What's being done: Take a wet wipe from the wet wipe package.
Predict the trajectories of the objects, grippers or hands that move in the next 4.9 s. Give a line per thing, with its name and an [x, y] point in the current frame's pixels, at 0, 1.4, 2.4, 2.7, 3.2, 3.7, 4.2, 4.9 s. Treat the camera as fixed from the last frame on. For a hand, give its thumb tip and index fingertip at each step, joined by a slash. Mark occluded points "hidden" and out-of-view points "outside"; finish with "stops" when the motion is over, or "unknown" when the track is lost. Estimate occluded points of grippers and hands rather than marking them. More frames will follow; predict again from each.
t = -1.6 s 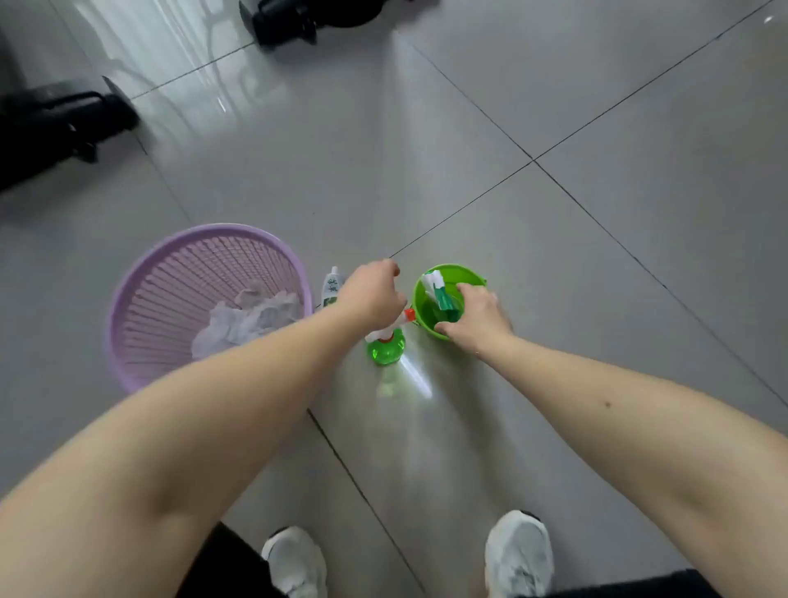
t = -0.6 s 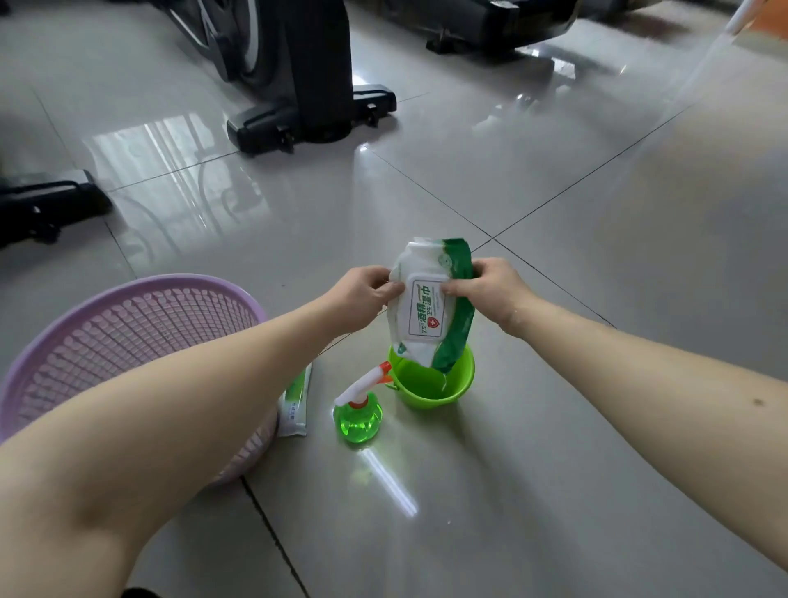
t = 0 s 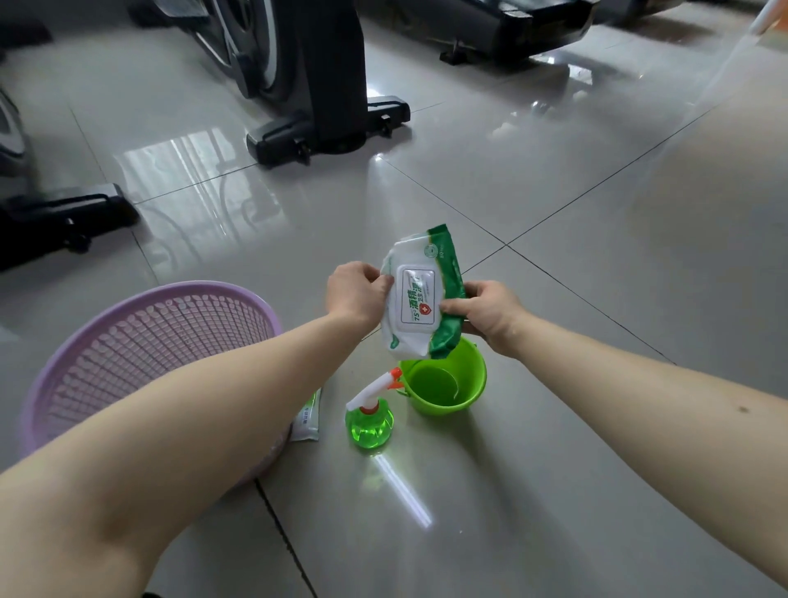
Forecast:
green and white wet wipe package: [421, 293] [435, 299] [424, 305] [427, 302] [423, 299] [427, 292] [428, 274] [428, 277]
white wet wipe: hidden hidden [436, 293] [443, 291] [442, 295] [444, 282] [434, 275] [423, 272]
left hand: [385, 274]/[385, 283] [393, 295]/[396, 308] [395, 293]/[402, 298] [393, 291]/[401, 296] [387, 288]/[394, 297] [413, 293]/[408, 286] [409, 292]/[403, 260] [406, 294]/[396, 260]
right hand: [440, 307]/[439, 299] [447, 307]/[455, 303] [439, 288]/[444, 295] [454, 279]/[454, 284] [425, 309]/[435, 304] [450, 278]/[452, 282] [446, 275]/[443, 270] [433, 267]/[431, 270]

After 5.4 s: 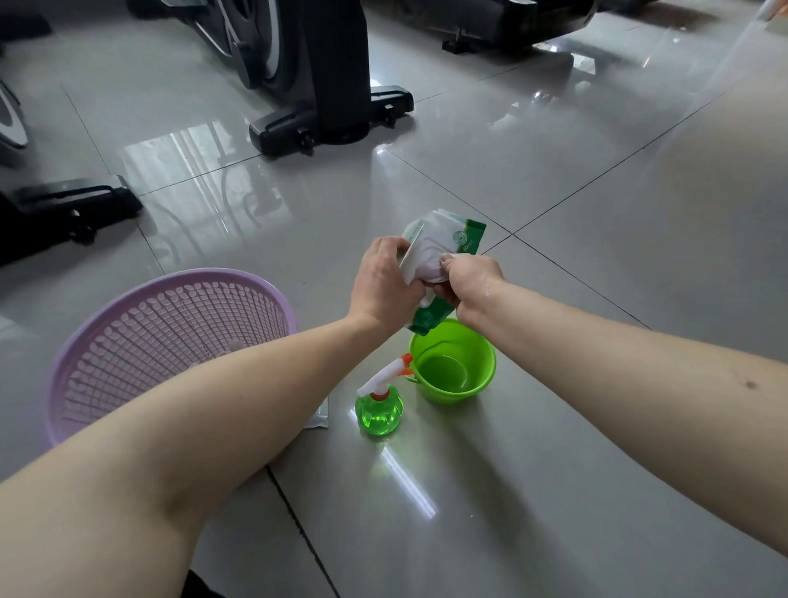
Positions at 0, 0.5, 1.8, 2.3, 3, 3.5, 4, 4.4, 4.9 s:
green and white wet wipe package: [437, 269] [442, 270] [435, 272] [433, 276] [441, 281] [421, 268] [447, 275] [453, 278] [423, 277]
white wet wipe: [432, 264] [444, 270] [452, 272] [452, 271] [454, 281] [456, 305] [466, 307] [471, 307] [470, 287]
left hand: [414, 284]/[406, 250] [420, 286]/[413, 253] [413, 283]/[412, 254] [407, 282]/[406, 254] [409, 282]/[411, 256] [395, 269]/[392, 243] [425, 281]/[420, 259] [441, 264]/[425, 265] [402, 265]/[393, 260]
right hand: [439, 261]/[437, 259] [448, 267]/[443, 264] [443, 277]/[445, 274] [447, 283]/[446, 271] [458, 279]/[448, 274] [431, 295]/[451, 294] [431, 275]/[452, 276] [448, 284]/[460, 279] [439, 282]/[454, 278]

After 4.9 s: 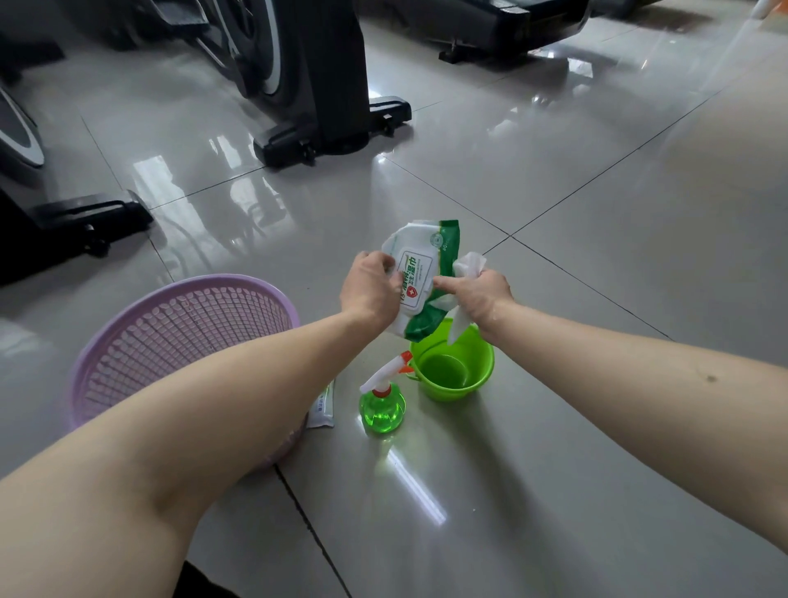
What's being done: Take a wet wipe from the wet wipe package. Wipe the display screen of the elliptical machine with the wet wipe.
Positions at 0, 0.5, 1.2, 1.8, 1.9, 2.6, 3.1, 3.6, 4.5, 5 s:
green and white wet wipe package: [421, 279] [442, 293] [461, 344] [449, 283] [449, 283] [449, 283] [449, 283] hidden hidden hidden
white wet wipe: [465, 286] [477, 294] [505, 346] [496, 218] [476, 63] hidden hidden hidden hidden outside
left hand: [400, 267]/[391, 262] [407, 272]/[402, 247] [429, 322]/[436, 312] [468, 240]/[465, 253] [448, 89]/[458, 113] unknown
right hand: [435, 282]/[450, 278] [440, 296]/[464, 290] [486, 352]/[494, 341] [483, 220]/[483, 212] [503, 18]/[449, 36] unknown

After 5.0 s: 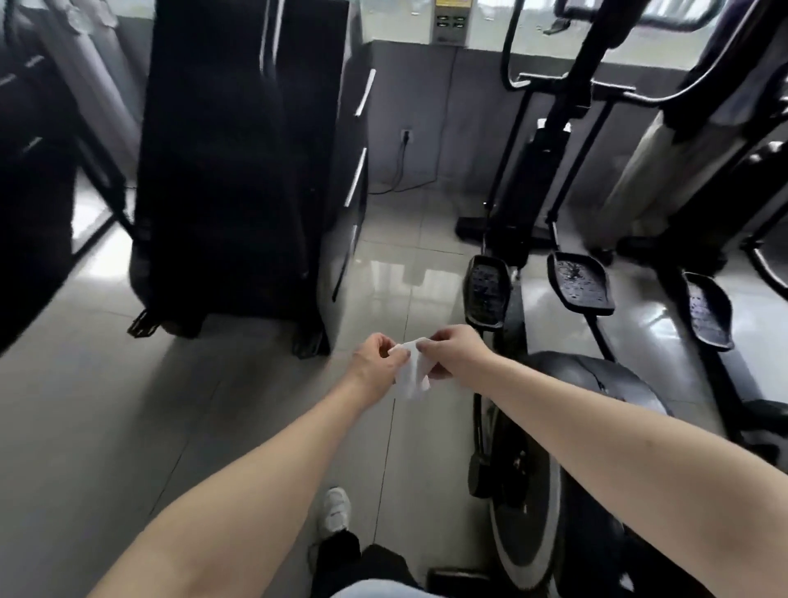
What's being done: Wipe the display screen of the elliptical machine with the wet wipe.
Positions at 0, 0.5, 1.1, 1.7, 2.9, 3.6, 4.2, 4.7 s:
white wet wipe: [411, 367] [431, 241] [499, 158] [502, 116] [597, 49] outside outside outside
left hand: [404, 349]/[394, 359] [422, 239]/[421, 233] [494, 157]/[492, 154] [504, 111]/[505, 120] [592, 39]/[592, 41] outside outside outside
right hand: [421, 344]/[426, 353] [444, 226]/[441, 228] [500, 150]/[504, 155] [512, 107]/[510, 115] [603, 52]/[608, 57] outside outside outside

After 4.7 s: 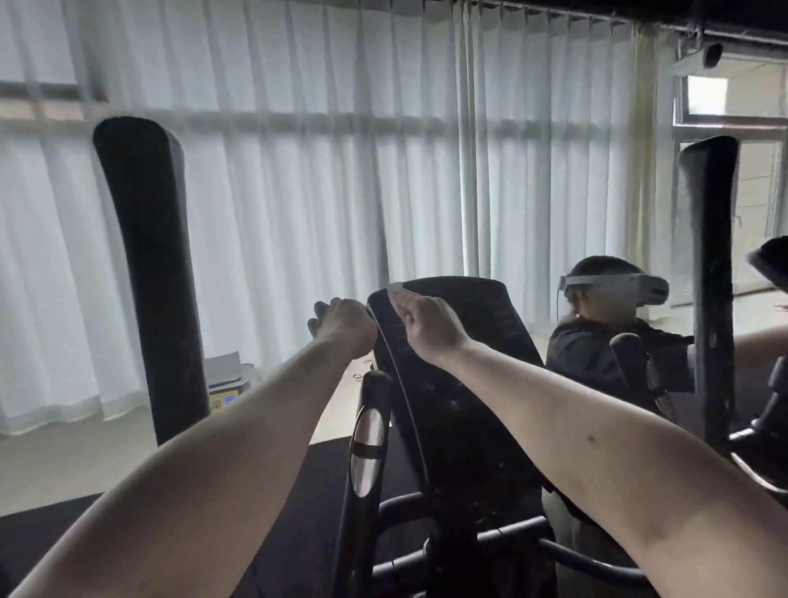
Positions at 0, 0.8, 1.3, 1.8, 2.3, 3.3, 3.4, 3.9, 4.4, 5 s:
white wet wipe: [396, 295] [457, 285] [411, 285] [476, 285] [502, 295] [433, 330] [495, 324] [428, 347] [411, 365] [444, 378]
left hand: [354, 326]/[367, 315] [356, 334]/[381, 319] [353, 336]/[380, 332] [357, 334]/[376, 322] [355, 335]/[375, 327] [365, 338]/[377, 330] [367, 339]/[376, 321] [379, 331]/[385, 332] [409, 303]/[407, 339] [393, 334]/[385, 345]
right hand: [407, 312]/[392, 293] [428, 301]/[445, 279] [393, 311]/[403, 284] [442, 298]/[468, 278] [467, 307]/[494, 290] [423, 360]/[429, 323] [467, 343]/[486, 316] [420, 382]/[423, 342] [404, 412]/[407, 370] [426, 419]/[435, 375]

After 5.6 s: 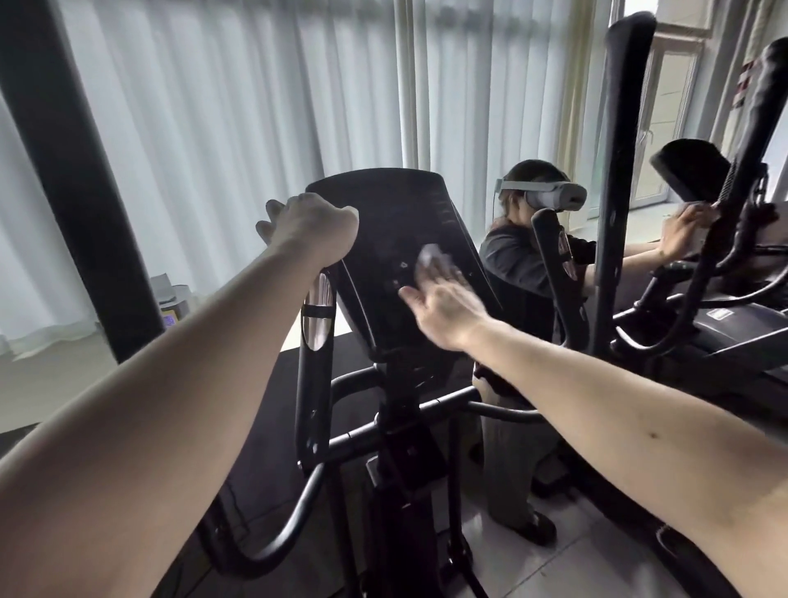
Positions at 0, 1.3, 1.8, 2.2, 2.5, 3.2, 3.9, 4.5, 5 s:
white wet wipe: [432, 260] [375, 270] [359, 253] [353, 307] [421, 336] [449, 321] [456, 314] [484, 322] [486, 334]
left hand: [336, 210]/[327, 225] [335, 207]/[322, 216] [333, 208]/[330, 231] [334, 197]/[333, 211] [381, 248]/[387, 228] [377, 378]/[369, 331] [370, 394]/[369, 334] [368, 395]/[366, 334] [375, 399]/[370, 336]
right hand: [405, 288]/[425, 254] [346, 315]/[369, 277] [336, 299]/[344, 257] [381, 328]/[344, 308] [442, 355]/[423, 339] [438, 327]/[435, 325] [441, 327]/[442, 320] [476, 329]/[475, 322] [484, 362]/[477, 340]

